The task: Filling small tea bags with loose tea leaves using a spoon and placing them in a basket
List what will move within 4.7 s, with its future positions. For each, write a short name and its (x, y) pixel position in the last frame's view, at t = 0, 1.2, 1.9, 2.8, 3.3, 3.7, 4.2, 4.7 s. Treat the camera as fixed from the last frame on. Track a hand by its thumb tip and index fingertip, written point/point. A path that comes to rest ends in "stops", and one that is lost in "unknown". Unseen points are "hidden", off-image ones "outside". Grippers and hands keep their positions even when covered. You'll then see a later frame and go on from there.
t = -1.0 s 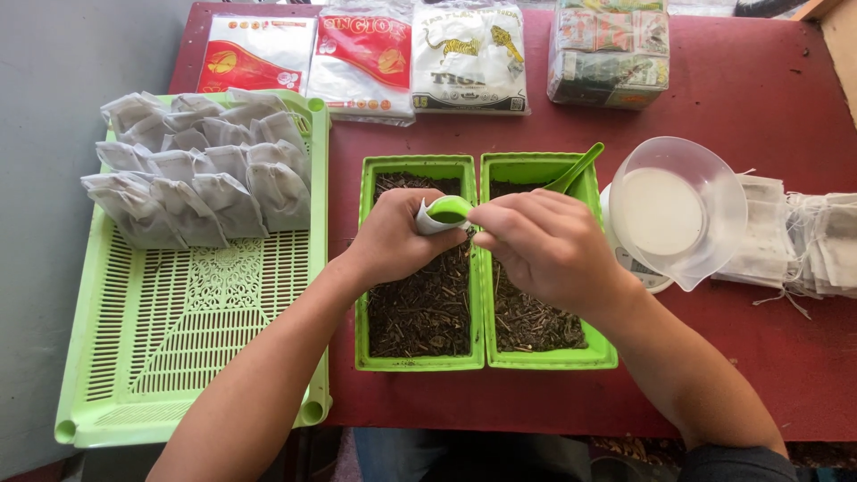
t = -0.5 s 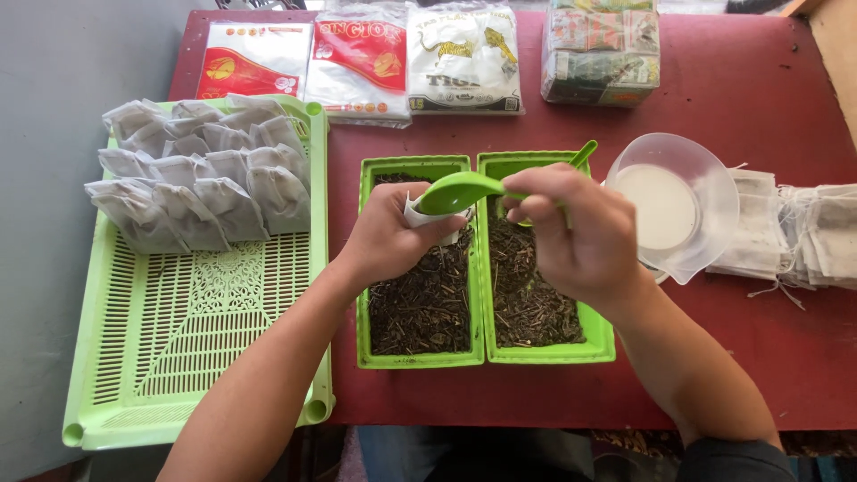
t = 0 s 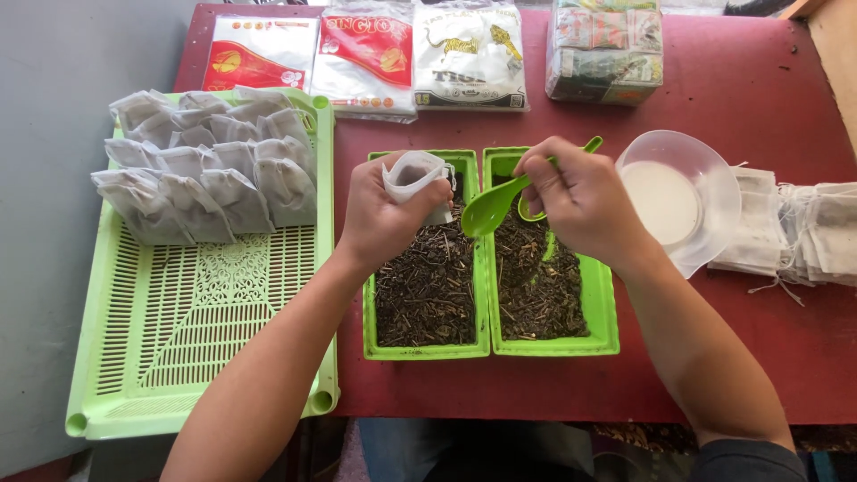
white fabric tea bag: (420, 185) (406, 171) (411, 172) (409, 185) (411, 190) (402, 178) (401, 175) (392, 171)
green plastic spoon: (506, 195) (446, 164) (448, 172) (454, 175) (456, 179) (460, 180) (458, 181) (469, 180)
left hand: (453, 185)/(442, 188) (430, 159)/(426, 167) (440, 161)/(431, 169) (435, 176)/(429, 186) (439, 183)/(431, 197) (429, 169)/(422, 181) (426, 165)/(421, 180) (415, 158)/(414, 169)
right hand: (528, 159)/(519, 176) (456, 157)/(449, 154) (450, 193)/(448, 185) (456, 145)/(463, 159) (455, 139)/(462, 156) (461, 136)/(469, 163) (460, 140)/(468, 165) (480, 126)/(474, 157)

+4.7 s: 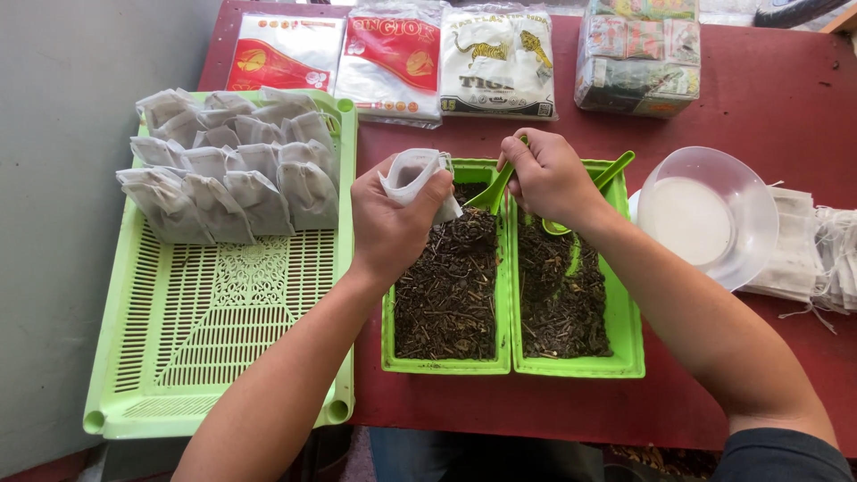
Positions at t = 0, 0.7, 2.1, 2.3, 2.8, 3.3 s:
white fabric tea bag: (422, 183) (415, 181) (467, 227) (468, 234) (468, 239) (470, 243)
green plastic spoon: (495, 191) (492, 197) (514, 160) (512, 163) (480, 197) (480, 199)
left hand: (446, 171)/(444, 182) (439, 165)/(437, 175) (501, 245)/(474, 199) (495, 256)/(489, 181) (501, 257)/(495, 169) (495, 251)/(483, 177)
right hand: (510, 137)/(501, 168) (503, 144)/(497, 172) (554, 97)/(541, 133) (556, 106)/(533, 141) (499, 173)/(498, 182) (499, 182)/(505, 186)

